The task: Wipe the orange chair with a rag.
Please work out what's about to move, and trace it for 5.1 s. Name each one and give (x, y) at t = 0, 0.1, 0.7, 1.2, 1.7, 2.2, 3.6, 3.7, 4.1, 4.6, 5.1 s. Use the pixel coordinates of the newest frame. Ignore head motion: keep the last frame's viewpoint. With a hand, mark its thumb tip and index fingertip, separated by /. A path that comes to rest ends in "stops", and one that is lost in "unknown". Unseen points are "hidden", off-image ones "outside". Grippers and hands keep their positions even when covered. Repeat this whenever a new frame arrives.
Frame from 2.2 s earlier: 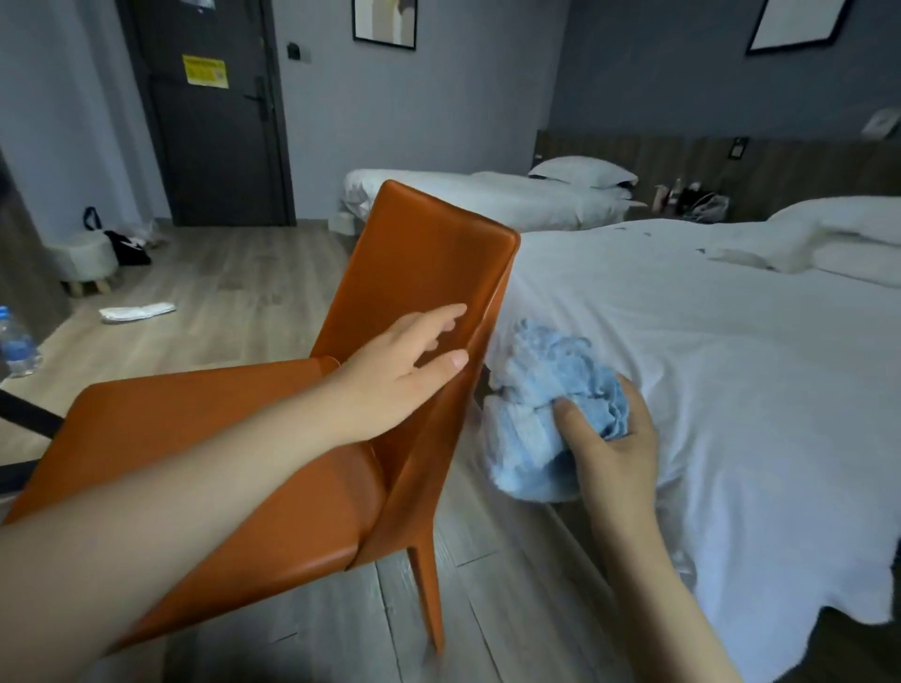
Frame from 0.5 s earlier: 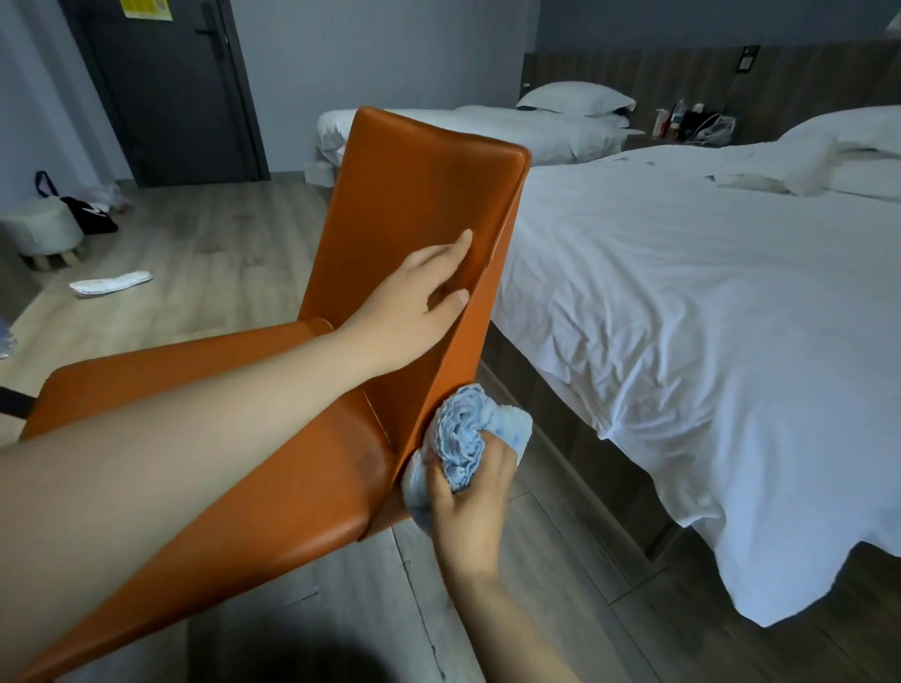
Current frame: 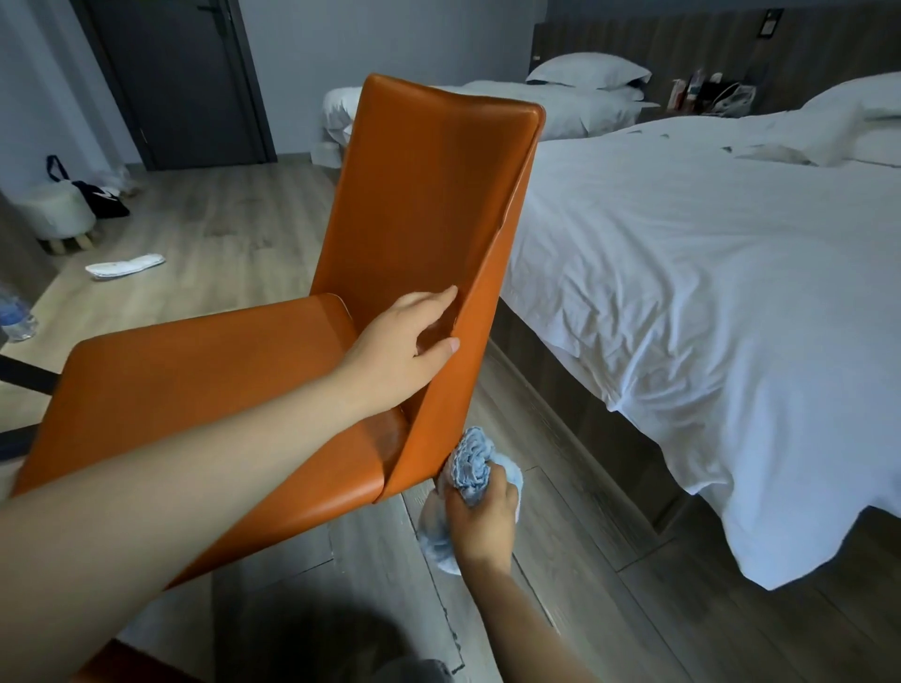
light blue rag: (469, 490) (476, 495) (577, 328) (692, 72) (591, 132) (549, 181) (489, 405) (494, 357) (528, 198) (503, 217) (448, 382)
left hand: (455, 338)/(453, 281) (451, 355)/(448, 308) (462, 234)/(459, 224) outside (504, 96)/(491, 109) (526, 141)/(517, 166) (526, 233)/(505, 220) (543, 198)/(515, 172) (545, 110)/(526, 92) (523, 117)/(522, 107) (526, 115)/(522, 111)
right hand: (450, 477)/(474, 462) (466, 478)/(488, 463) (573, 312)/(595, 301) (688, 30)/(691, 68) (581, 126)/(586, 98) (559, 157)/(556, 133) (481, 384)/(473, 369) (490, 335)/(481, 319) (538, 174)/(535, 154) (509, 191)/(500, 176) (441, 356)/(435, 358)

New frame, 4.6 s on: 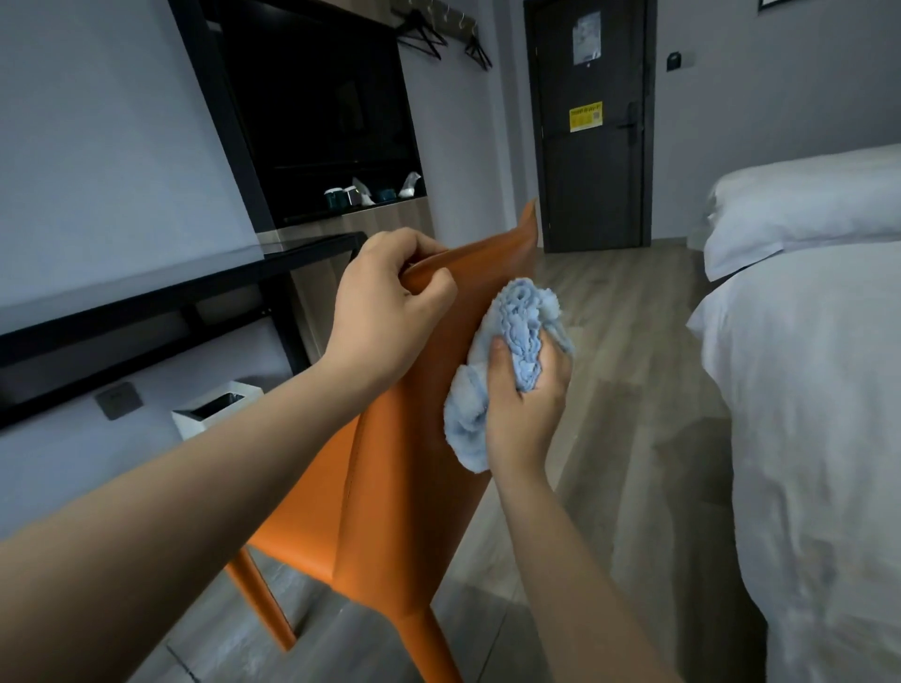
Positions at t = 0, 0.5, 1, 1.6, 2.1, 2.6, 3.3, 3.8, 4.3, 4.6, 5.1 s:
light blue rag: (500, 366) (473, 528) (517, 448) (528, 321) (497, 474) (504, 547) (536, 413) outside outside outside outside
left hand: (437, 267)/(448, 255) (439, 265)/(448, 259) (440, 266)/(449, 261) (438, 267)/(450, 261) (439, 263)/(453, 255) (439, 266)/(450, 262) (442, 265)/(450, 239) outside outside outside outside/(523, 7)
right hand: (501, 339)/(526, 316) (478, 496)/(479, 494) (536, 415)/(537, 412) (537, 285)/(545, 276) (501, 434)/(499, 437) (510, 510)/(512, 510) (554, 367)/(555, 361) outside outside outside outside

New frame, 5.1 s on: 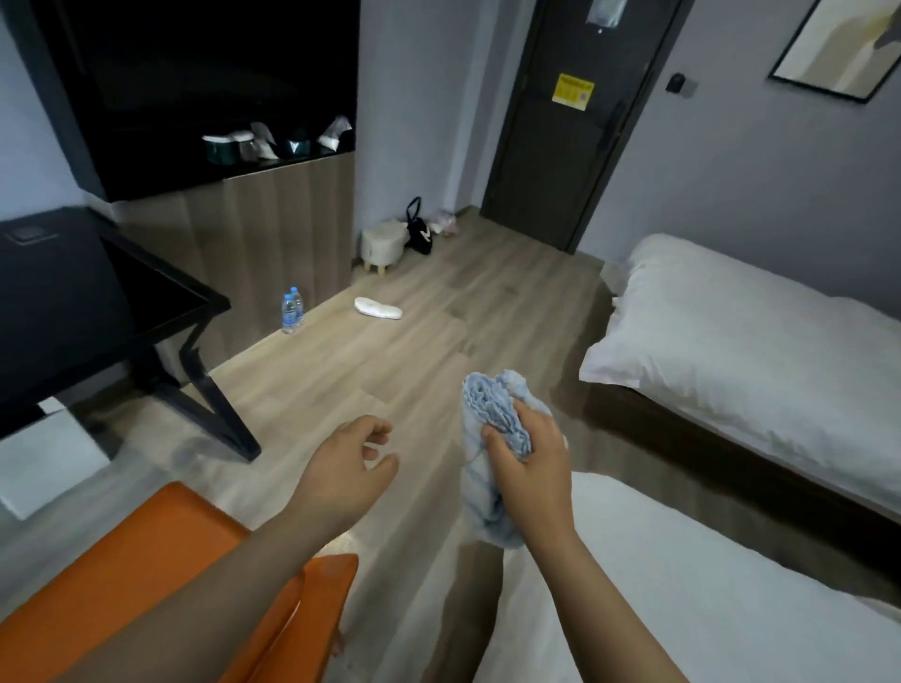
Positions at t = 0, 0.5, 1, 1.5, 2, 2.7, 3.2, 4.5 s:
light blue rag: (496, 451) (466, 330) (334, 251) (229, 289) (369, 370) (400, 435) (359, 494) (343, 541)
left hand: (397, 449)/(394, 425) (400, 345)/(393, 331) (291, 286)/(274, 277) (235, 356)/(207, 362) (409, 428)/(404, 440) (452, 485)/(449, 504) (384, 550)/(379, 566) (364, 571)/(345, 573)
right hand: (491, 426)/(494, 398) (458, 315)/(459, 297) (323, 243)/(316, 226) (217, 284)/(185, 274) (360, 376)/(346, 383) (401, 438)/(389, 447) (363, 495)/(348, 489) (364, 554)/(351, 548)

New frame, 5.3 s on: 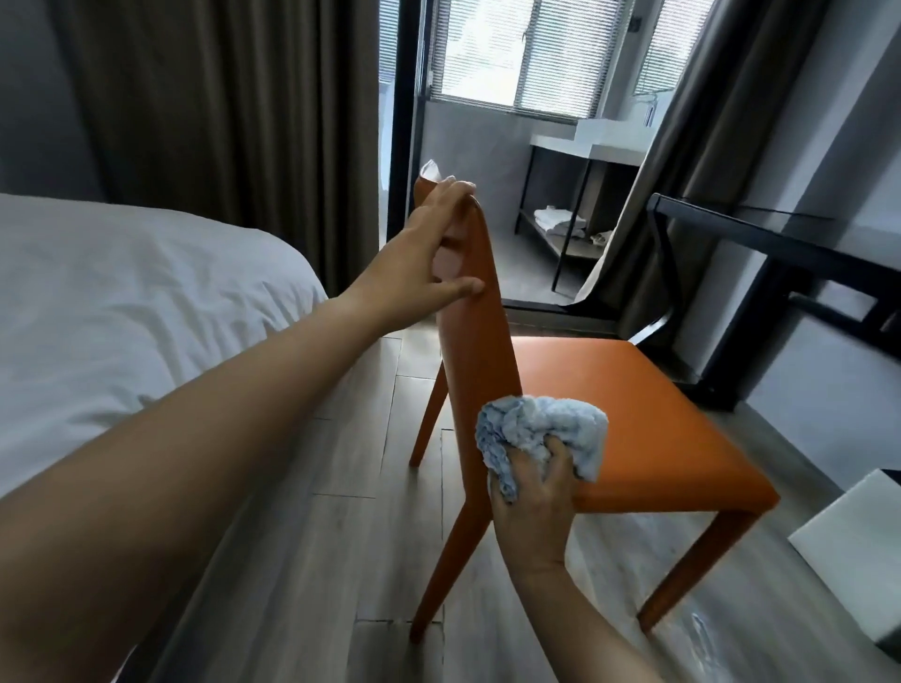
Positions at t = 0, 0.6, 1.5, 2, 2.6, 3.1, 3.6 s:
light blue rag: (538, 437) (544, 493) (432, 492) (376, 329) (430, 298) (444, 442) (420, 459)
left hand: (484, 284)/(473, 184) (436, 412)/(411, 361) (415, 457)/(417, 429) (350, 299)/(338, 297) (445, 271)/(423, 254) (453, 409)/(448, 395) (422, 420)/(418, 423)
right hand: (492, 477)/(510, 437) (506, 512)/(519, 477) (439, 480)/(459, 427) (499, 304)/(498, 299) (503, 303)/(495, 315) stops

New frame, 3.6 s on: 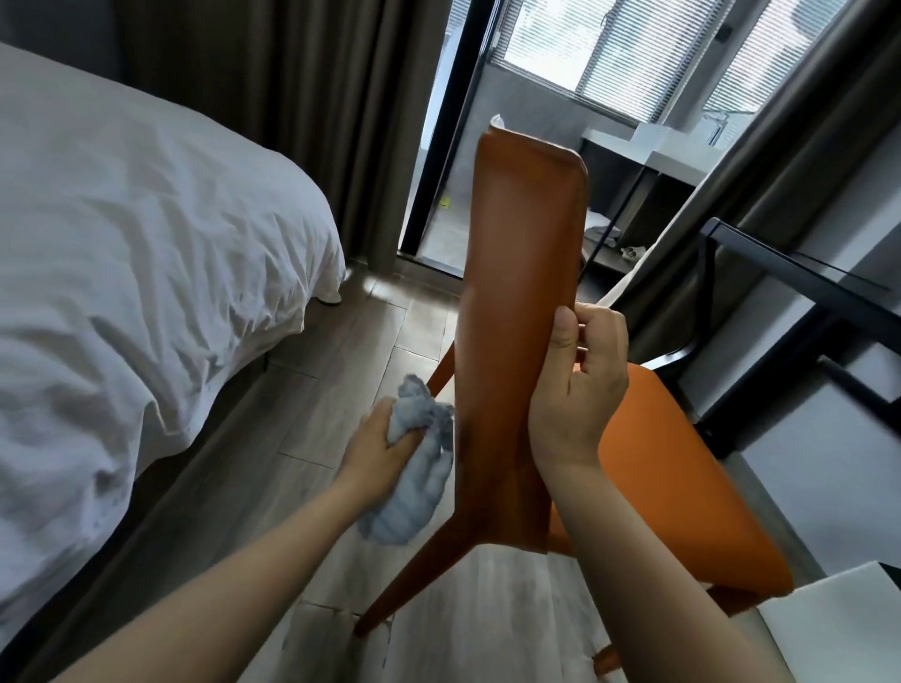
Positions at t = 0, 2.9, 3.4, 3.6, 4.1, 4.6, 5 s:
light blue rag: (414, 462) (453, 289) (441, 405) (432, 431) (403, 450) (448, 473) (889, 477)
left hand: (426, 418)/(419, 418) (471, 246)/(444, 235) (462, 374)/(454, 377) (444, 401)/(441, 391) (421, 405)/(415, 401) (443, 394)/(450, 382) (864, 260)/(785, 297)

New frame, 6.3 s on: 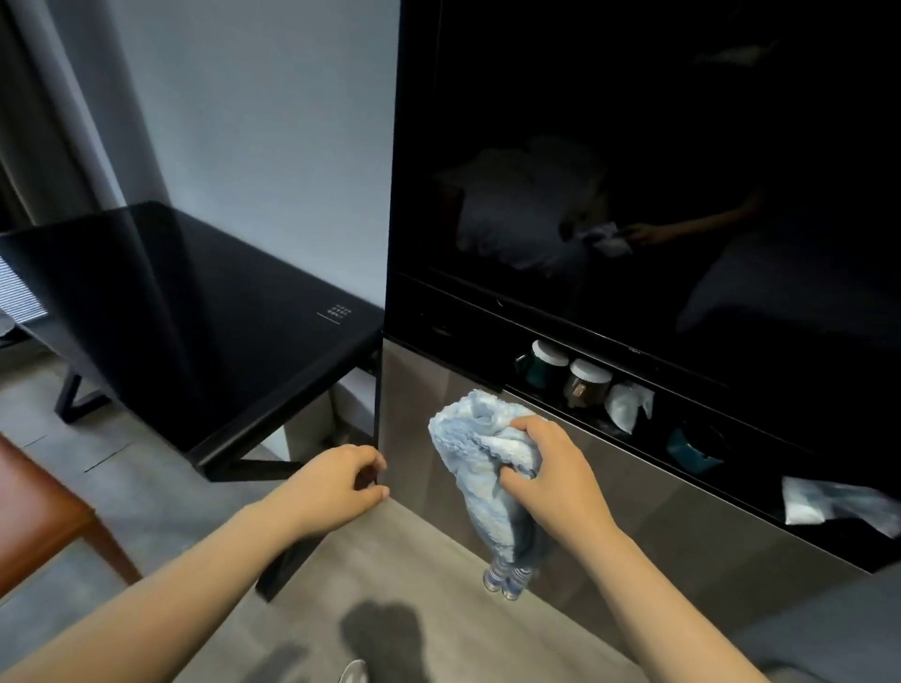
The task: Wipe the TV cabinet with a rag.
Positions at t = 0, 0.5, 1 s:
light blue rag: (489, 465) (450, 346) (427, 329)
left hand: (392, 486)/(390, 468) (380, 365)/(382, 357) (384, 344)/(382, 338)
right hand: (502, 468)/(500, 432) (460, 346)/(459, 323) (442, 330)/(433, 315)

